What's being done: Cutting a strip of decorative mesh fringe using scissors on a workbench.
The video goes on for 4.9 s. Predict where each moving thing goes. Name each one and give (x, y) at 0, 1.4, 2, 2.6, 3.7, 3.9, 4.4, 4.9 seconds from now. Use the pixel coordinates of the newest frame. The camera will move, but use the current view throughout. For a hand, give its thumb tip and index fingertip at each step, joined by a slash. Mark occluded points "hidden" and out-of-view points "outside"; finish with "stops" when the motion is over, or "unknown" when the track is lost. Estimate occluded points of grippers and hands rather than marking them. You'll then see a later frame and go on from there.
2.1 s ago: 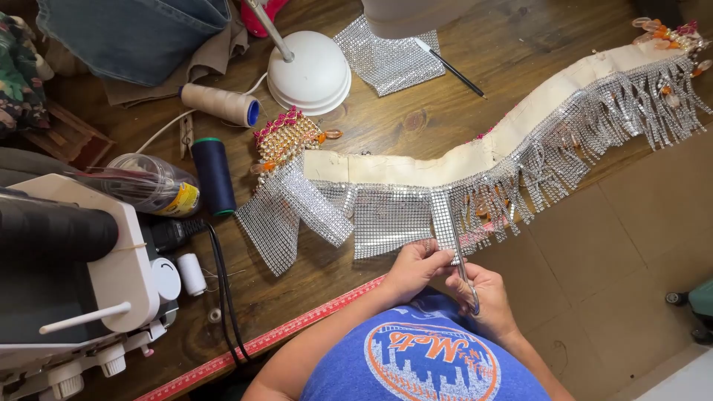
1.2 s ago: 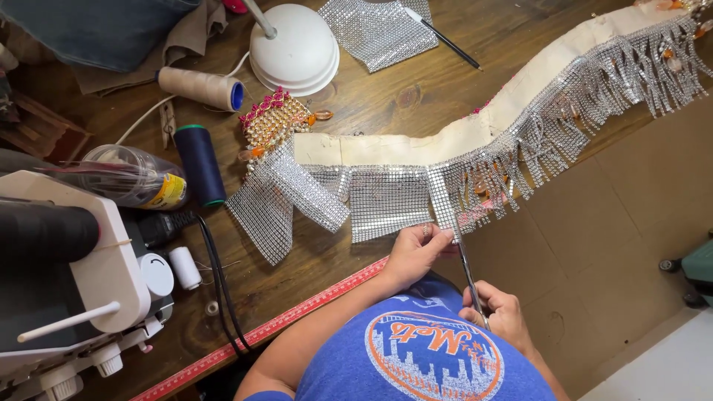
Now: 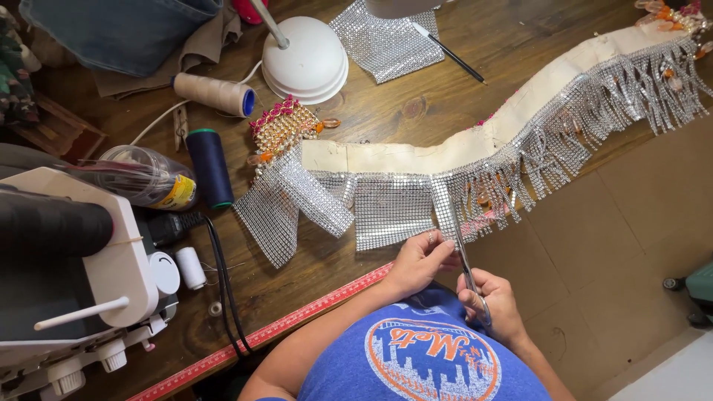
metal scissors: (468, 273) (461, 258) (460, 251) (469, 279) (461, 283) stops
right hand: (460, 295)/(462, 295) (448, 272)/(455, 282) (449, 263)/(438, 261) (480, 318)/(466, 316) (454, 313)/(452, 315) (459, 316)/(454, 316) (453, 314)/(455, 318) (451, 309)/(457, 316)

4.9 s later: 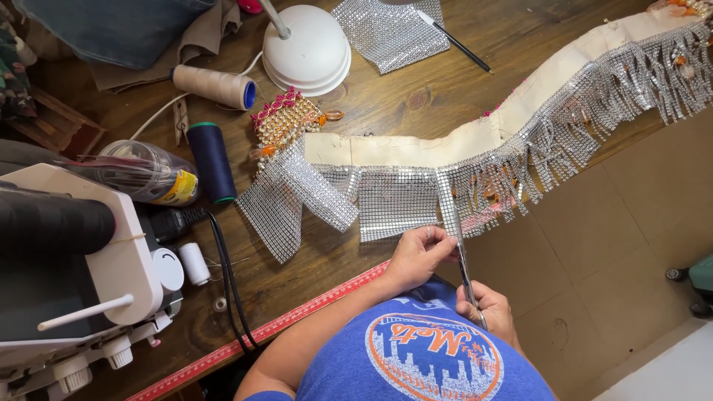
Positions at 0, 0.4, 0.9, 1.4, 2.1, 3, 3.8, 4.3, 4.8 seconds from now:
metal scissors: (466, 276) (467, 276) (467, 265) (464, 258) (459, 239) (459, 237) (473, 271) (469, 282) (467, 275)
right hand: (457, 305)/(463, 312) (453, 303)/(463, 312) (460, 285)/(458, 286) (449, 275)/(463, 286) (451, 256)/(445, 261) (443, 250)/(448, 264) (479, 300)/(469, 305) (457, 308)/(469, 311) (467, 305)/(465, 310)

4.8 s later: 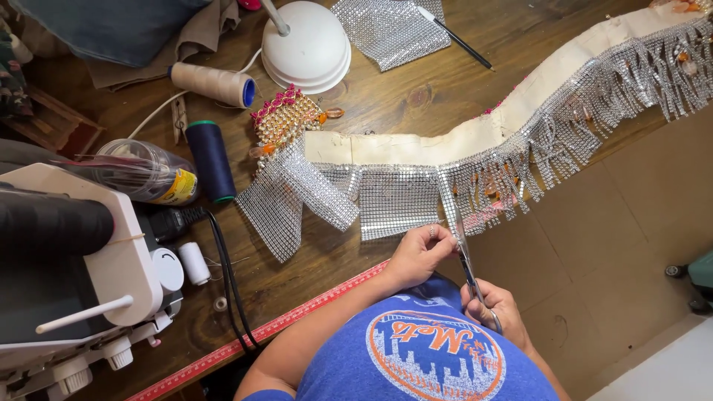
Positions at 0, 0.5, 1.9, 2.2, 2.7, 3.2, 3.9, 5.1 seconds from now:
metal scissors: (469, 273) (470, 269) (465, 245) (462, 234) (464, 233) (463, 234) (482, 279) (478, 287)
cream band with silver mesh fringe: (475, 163) (474, 163) (480, 166) (483, 168) stops
right hand: (469, 304)/(466, 309) (472, 304)/(466, 308) (460, 266)/(460, 274) (447, 251)/(457, 267) (450, 248)/(462, 265) (445, 248)/(459, 267) (489, 317)/(480, 318) (461, 313)/(486, 324)

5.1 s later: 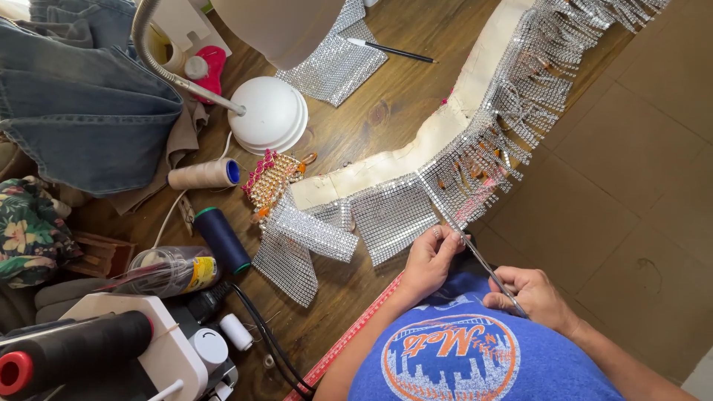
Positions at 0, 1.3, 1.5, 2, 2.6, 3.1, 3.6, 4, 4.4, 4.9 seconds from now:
metal scissors: (488, 268) (462, 240) (464, 239) (471, 241) (465, 235) stops
right hand: (479, 299)/(510, 302) (458, 268)/(473, 278) (459, 265)/(476, 278) (482, 277)/(492, 284) (465, 268)/(476, 273) (465, 267)/(475, 271) (467, 264)/(476, 272) (470, 266)/(486, 269) stops

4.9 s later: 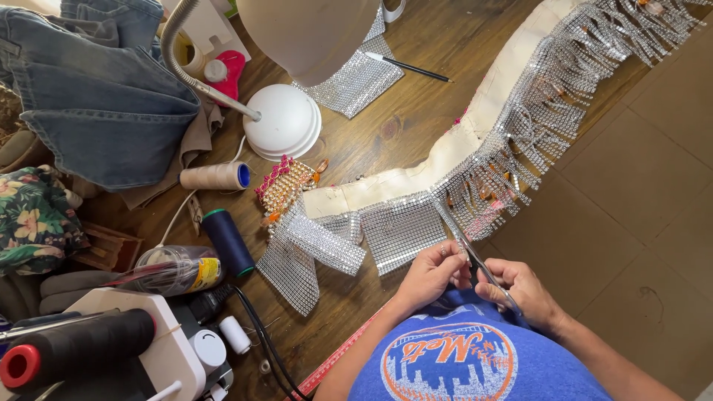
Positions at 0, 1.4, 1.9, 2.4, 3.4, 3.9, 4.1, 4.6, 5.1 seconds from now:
metal scissors: (472, 254) (484, 267) (480, 261) (481, 254) (478, 256) (467, 243) (466, 243) (458, 236) (459, 235)
left hand: (466, 255)/(463, 266) (451, 231)/(454, 235) (450, 236)/(453, 236) (449, 234)/(452, 235) (445, 227)/(448, 232) stops
right hand: (474, 288)/(486, 292) (477, 303)/(499, 296) (472, 292)/(489, 278) (480, 288)/(491, 288) (477, 291)/(487, 292) (466, 269)/(476, 274) (466, 267)/(477, 276) (457, 267)/(466, 270) (455, 264)/(468, 271)

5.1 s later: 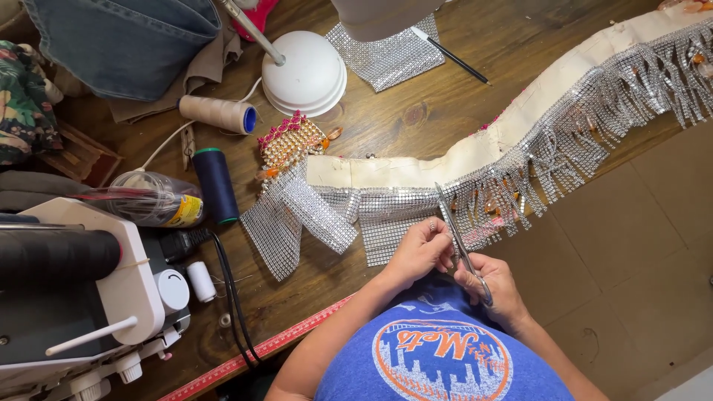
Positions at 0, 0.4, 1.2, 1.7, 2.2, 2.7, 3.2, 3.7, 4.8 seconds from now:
metal scissors: (461, 245) (460, 244) (480, 276) (488, 221) (479, 237) (474, 229) (477, 237) (502, 225) (446, 294)
left hand: (452, 236)/(451, 243) (449, 249)/(440, 245) (396, 254)/(413, 239) (426, 284)/(425, 279) (424, 302)/(428, 285) (426, 288)/(428, 279) (423, 294)/(422, 281) (432, 252)/(433, 249) (438, 258)/(432, 266)
right hand: (451, 272)/(460, 282) (452, 272)/(461, 282) (487, 320)/(483, 320) (437, 250)/(454, 248) (428, 260)/(453, 259) (434, 261)/(455, 251) (439, 257)/(460, 247) (448, 265)/(468, 262) (436, 320)/(433, 320)

